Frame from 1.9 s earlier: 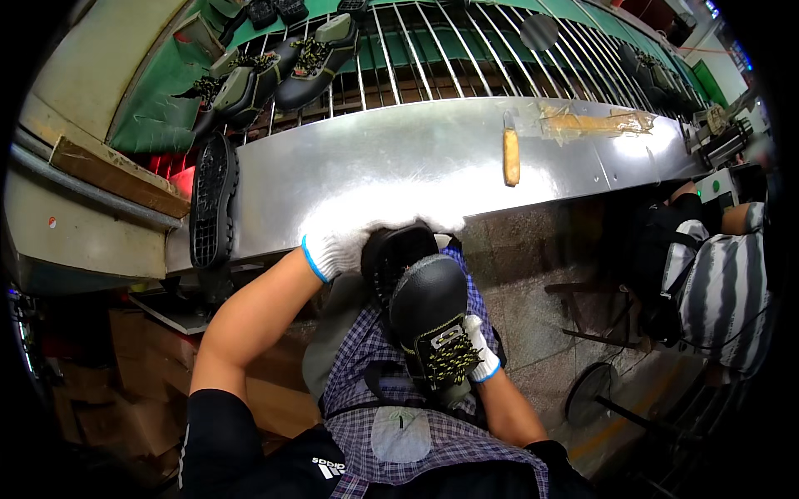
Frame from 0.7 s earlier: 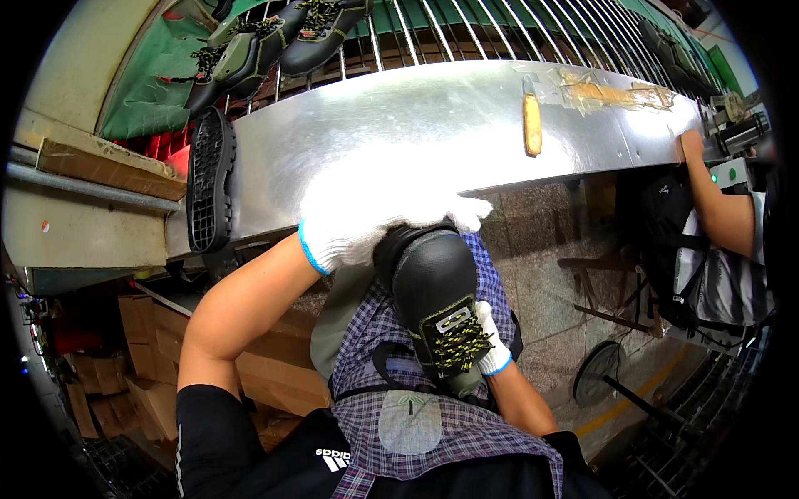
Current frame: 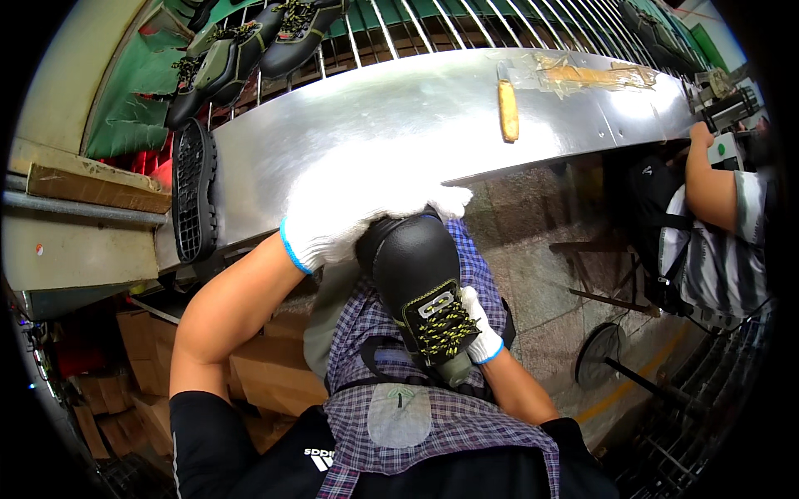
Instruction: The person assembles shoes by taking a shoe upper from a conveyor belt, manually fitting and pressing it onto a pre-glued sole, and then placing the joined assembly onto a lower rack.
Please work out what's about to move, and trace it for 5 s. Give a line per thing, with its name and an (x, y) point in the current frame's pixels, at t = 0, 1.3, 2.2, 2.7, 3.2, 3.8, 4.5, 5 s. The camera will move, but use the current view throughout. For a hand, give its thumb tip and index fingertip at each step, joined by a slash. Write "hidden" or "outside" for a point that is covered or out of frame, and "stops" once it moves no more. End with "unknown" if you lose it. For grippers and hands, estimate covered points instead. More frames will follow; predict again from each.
black shoe upper with yellow laces: (424, 289) (421, 310) (378, 329) (386, 309) (390, 313) (351, 267) (339, 281) (348, 283)
black rubber sole: (375, 243) (397, 235) (362, 241) (367, 237) (373, 232) (323, 176) (370, 214) (368, 215)
left hand: (420, 196)/(452, 205) (383, 321)/(361, 276) (366, 257)/(341, 227) (359, 296)/(380, 211) (355, 283)/(369, 215) (304, 229)/(277, 163) (323, 168)/(345, 179) (315, 176)/(345, 190)
right hand: (462, 282)/(423, 292) (422, 268)/(414, 180) (381, 303)/(382, 204) (397, 281)/(394, 194) (406, 268)/(398, 185) (386, 202)/(369, 192) (385, 264)/(388, 229) (406, 245)/(398, 202)

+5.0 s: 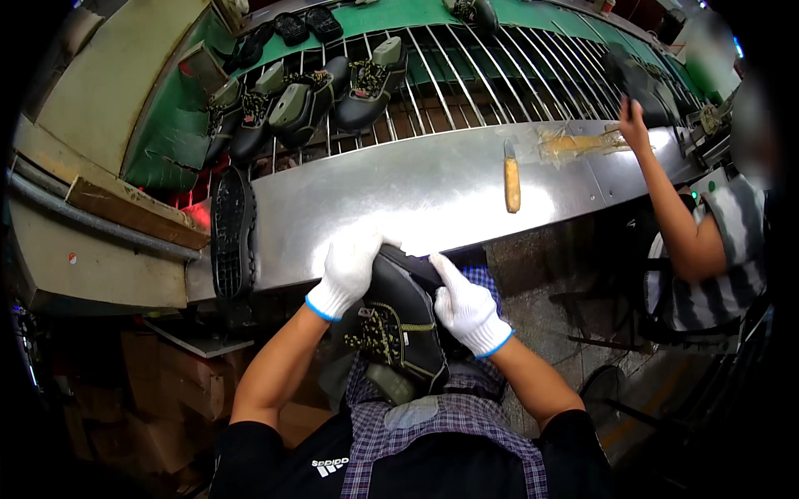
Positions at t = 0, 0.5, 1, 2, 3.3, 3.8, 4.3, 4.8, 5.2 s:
black shoe upper with yellow laces: (395, 324) (391, 325) (381, 333) (376, 322) (288, 231) (277, 216) (273, 221) (273, 232) (275, 236)
black rubber sole: (415, 268) (400, 256) (419, 298) (392, 263) (352, 171) (337, 195) (353, 191) (334, 182) (342, 177)
left hand: (376, 232)/(395, 246) (379, 235)/(393, 242) (408, 266)/(402, 265) (366, 243)/(372, 238) (305, 254)/(258, 153) (291, 256)/(263, 165) (279, 255)/(245, 170) (263, 254)/(230, 186) (263, 256)/(228, 183)
right hand: (442, 294)/(439, 258) (405, 260)/(402, 239) (396, 339)/(433, 287) (405, 276)/(400, 258) (361, 275)/(375, 188) (317, 169)/(304, 144) (382, 192)/(375, 165) (344, 164)/(334, 148) (393, 139)/(367, 129)

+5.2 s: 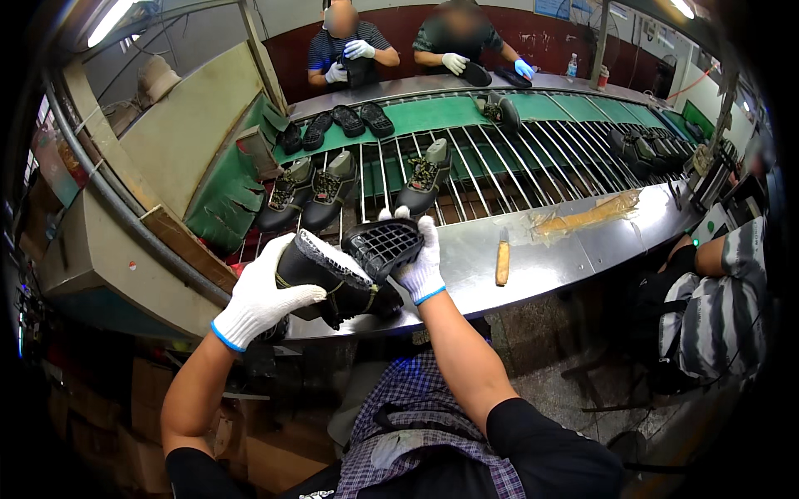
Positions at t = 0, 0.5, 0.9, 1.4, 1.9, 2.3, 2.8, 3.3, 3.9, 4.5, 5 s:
black shoe upper with yellow laces: (331, 281) (320, 284) (323, 278) (324, 281) (361, 254) (350, 245) (371, 243) (350, 252) (308, 290) (323, 272) (328, 273)
black rubber sole: (382, 247) (376, 238) (351, 237) (388, 244) (386, 226) (399, 221) (420, 201) (395, 213) (382, 245) (355, 235) (387, 244)
left hand: (320, 294)/(297, 236) (315, 302)/(291, 261) (331, 310)/(304, 260) (329, 320)/(305, 254) (379, 287)/(344, 238) (364, 273)/(339, 220) (350, 272)/(346, 234) (341, 294)/(331, 240) (322, 332)/(296, 258) (322, 314)/(306, 261) (343, 305)/(320, 243)
right hand: (423, 218)/(403, 210) (423, 211)/(400, 198) (354, 259)/(331, 210) (441, 228)/(412, 202) (384, 251)/(373, 206) (435, 204)/(412, 181) (418, 226)/(408, 169) (413, 223)/(391, 181) (435, 219)/(395, 194) (372, 255)/(352, 197) (436, 223)/(405, 194)

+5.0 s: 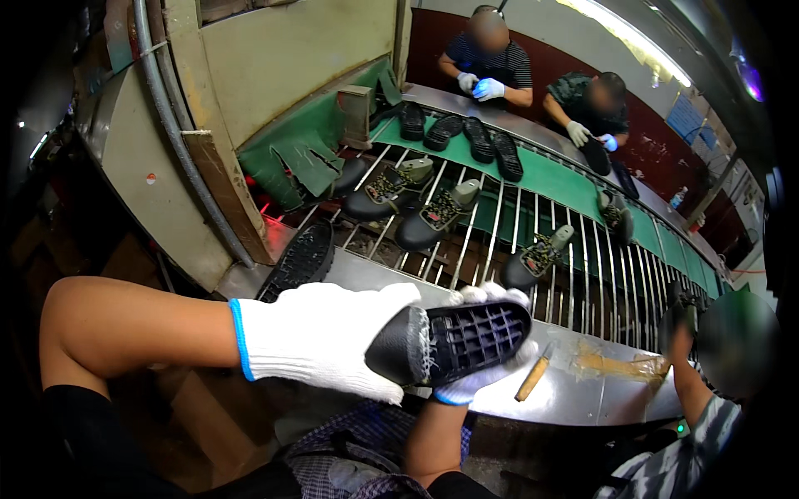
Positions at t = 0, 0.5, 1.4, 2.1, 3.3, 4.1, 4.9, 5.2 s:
black shoe upper with yellow laces: (399, 347) (456, 319) (466, 333) (378, 351) (426, 342) (408, 351) (436, 353) (437, 359)
black rubber sole: (474, 339) (505, 316) (495, 331) (385, 320) (468, 318) (422, 321) (356, 313) (360, 315)
knife with wooden handle: (534, 374) (534, 374) (534, 374) (534, 374) (502, 370) (475, 384) (440, 373) (545, 398)
left hand: (401, 399)/(405, 299) (466, 368)/(430, 295) (460, 378)/(440, 297) (351, 371)/(329, 322) (470, 348)/(473, 303) (369, 348)/(379, 290) (425, 357)/(449, 308) (423, 379)/(449, 313)
right hand: (537, 351)/(523, 296) (528, 332)/(519, 277) (505, 337)/(508, 308) (546, 368)/(553, 347) (485, 363)/(507, 356) (457, 387)/(473, 372) (414, 377)/(433, 381) (517, 395)/(513, 395)

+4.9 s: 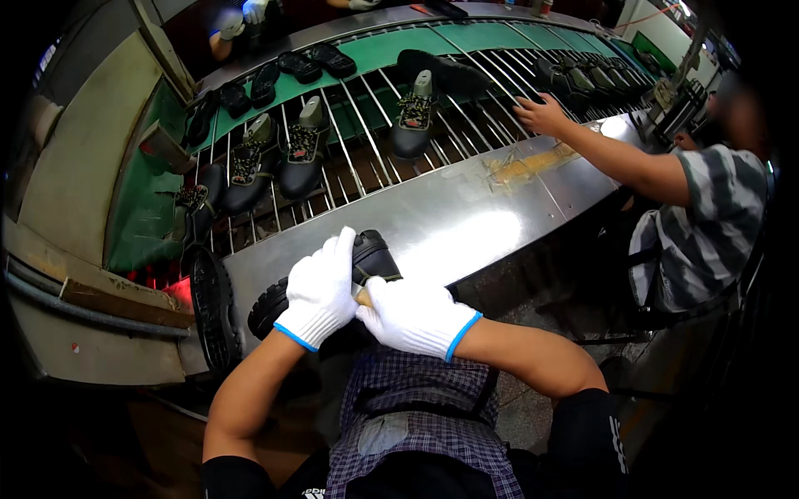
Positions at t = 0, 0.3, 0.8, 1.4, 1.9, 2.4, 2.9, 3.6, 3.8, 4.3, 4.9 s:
black shoe upper with yellow laces: (368, 274) (371, 279) (357, 289) (351, 290) (334, 302) (343, 290) (333, 298) (297, 285) (291, 304) (286, 359) (347, 357)
black rubber sole: (281, 299) (283, 300) (278, 294) (297, 283) (311, 278) (296, 281) (302, 278) (269, 253) (248, 290) (273, 331) (312, 360)
knife with wooden handle: (363, 297) (485, 240) (374, 287) (449, 303) (386, 290) (319, 323) (404, 275) (472, 216) stops
left hand: (364, 285)/(345, 232) (378, 303)/(346, 236) (366, 293)/(355, 225) (387, 260)/(389, 240) (325, 311)/(313, 263) (322, 308)/(313, 268) (317, 311)/(306, 274) (255, 318)/(234, 264) (253, 343)/(239, 273) (256, 377)/(244, 342) (339, 413)/(322, 374)
right hand: (362, 311)/(385, 299) (466, 254)/(467, 254) (374, 299)/(394, 290) (438, 320)/(441, 306) (374, 311)/(385, 296) (308, 352)/(313, 327) (384, 296)/(395, 277) (312, 325)/(327, 256) (315, 356)/(304, 284) (318, 410)/(293, 384) (387, 399)/(360, 392)

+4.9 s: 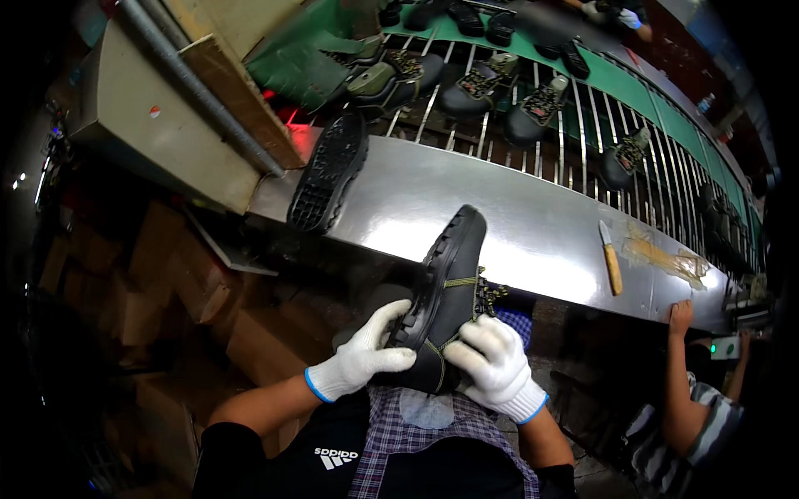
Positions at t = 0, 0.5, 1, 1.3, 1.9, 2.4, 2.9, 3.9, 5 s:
black shoe upper with yellow laces: (454, 306) (458, 293) (680, 182) (694, 215) (694, 215) (694, 215) (694, 215) hidden hidden
black rubber sole: (427, 287) (434, 271) (692, 142) (703, 130) (703, 130) (703, 130) (703, 130) hidden hidden
black shoe upper with yellow laces: (625, 158) (625, 158) (625, 158) (625, 158) (633, 168) (458, 201) (492, 266) (497, 313) (457, 363)
black rubber sole: (328, 172) (328, 172) (328, 172) (328, 172) (328, 172) (328, 172) (328, 172) (393, 222) (458, 308)
left hand: (411, 354)/(406, 304) (419, 348)/(415, 282) (411, 229)/(410, 209) (420, 222)/(418, 211) (426, 229)/(423, 214) (411, 192)/(415, 173) (480, 310)/(468, 277) (404, 173)/(401, 164) (489, 279)/(512, 286)
right hand: (462, 367)/(454, 347) (465, 327)/(451, 304) (700, 212)/(691, 212) (637, 176)/(651, 179) (636, 165)/(646, 173) (504, 203)/(496, 163) (523, 300)/(508, 284) (514, 317)/(497, 306) (481, 364)/(450, 349)

